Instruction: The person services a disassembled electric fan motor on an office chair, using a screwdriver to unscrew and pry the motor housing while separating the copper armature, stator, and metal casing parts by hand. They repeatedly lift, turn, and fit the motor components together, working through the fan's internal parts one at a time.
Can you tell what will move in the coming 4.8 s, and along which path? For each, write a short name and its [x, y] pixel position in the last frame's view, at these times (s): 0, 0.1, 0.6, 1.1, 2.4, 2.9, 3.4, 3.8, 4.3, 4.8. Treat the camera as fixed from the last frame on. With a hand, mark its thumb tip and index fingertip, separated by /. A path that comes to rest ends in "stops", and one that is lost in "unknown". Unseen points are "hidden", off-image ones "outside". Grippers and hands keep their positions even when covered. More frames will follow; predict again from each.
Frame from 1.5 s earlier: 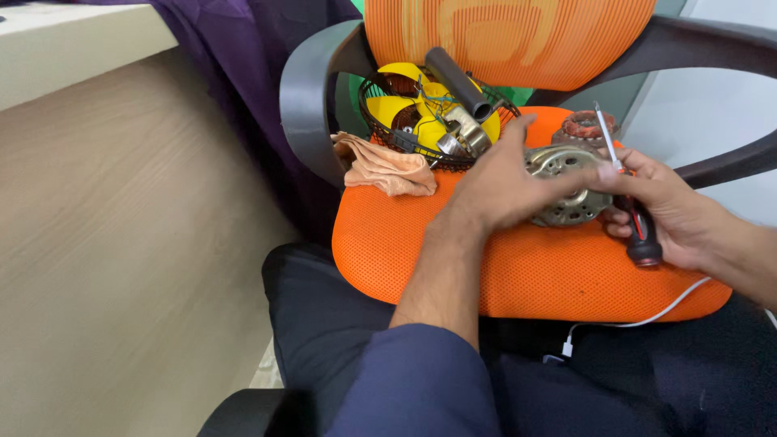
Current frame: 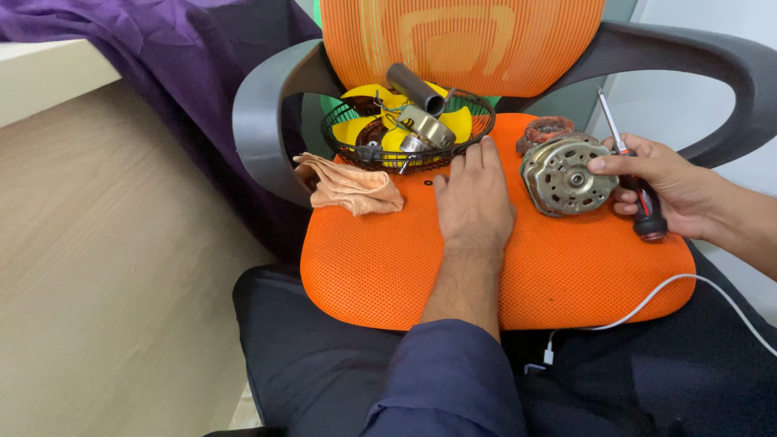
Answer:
left hand: [498, 203]/[483, 139] [490, 192]/[478, 137] [499, 201]/[498, 144] [515, 186]/[499, 156] [469, 195]/[467, 162] [481, 187]/[468, 167] [495, 198]/[488, 166] [477, 176]/[484, 148] [506, 186]/[490, 188] [503, 175]/[480, 171]
right hand: [594, 165]/[605, 156] [594, 166]/[605, 157] [594, 166]/[599, 162] [594, 166]/[596, 163] stops

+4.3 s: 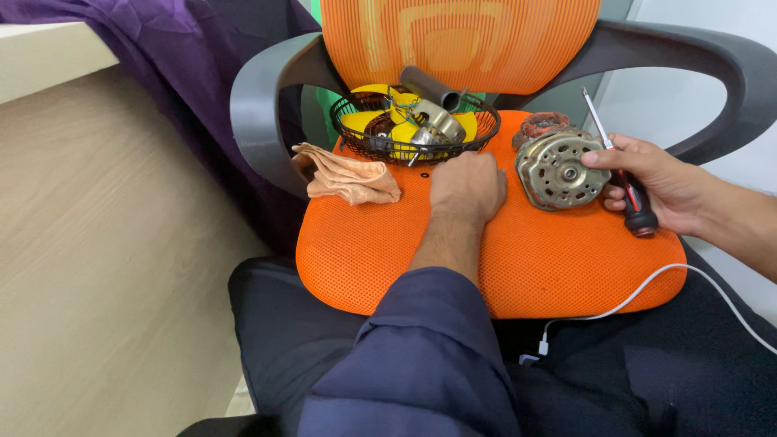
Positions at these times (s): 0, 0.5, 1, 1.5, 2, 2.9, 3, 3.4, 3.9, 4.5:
round metal motor housing: [562, 170] [560, 170] [561, 170] [562, 171] [551, 176] [550, 178] [549, 177] [538, 181] [527, 183] [532, 185]
red and black screwdriver: [617, 169] [613, 166] [614, 167] [614, 168] [607, 174] [602, 169] [600, 169] [592, 173] [580, 167] [595, 183]
left hand: [501, 176]/[485, 178] [498, 166]/[476, 162] [489, 165]/[491, 165] [496, 172]/[500, 168] [497, 159]/[491, 146] [533, 123]/[526, 108] [533, 129]/[528, 114] [505, 140]/[508, 129] [489, 154]/[489, 143] [487, 165]/[495, 146]
right hand: [588, 157]/[592, 160] [586, 155]/[587, 157] [586, 156]/[588, 157] [584, 157]/[588, 160] [570, 163]/[580, 165] [561, 165]/[572, 162] [558, 167]/[569, 163] [551, 199]/[549, 162] [543, 193]/[530, 156] [554, 189]/[570, 179]

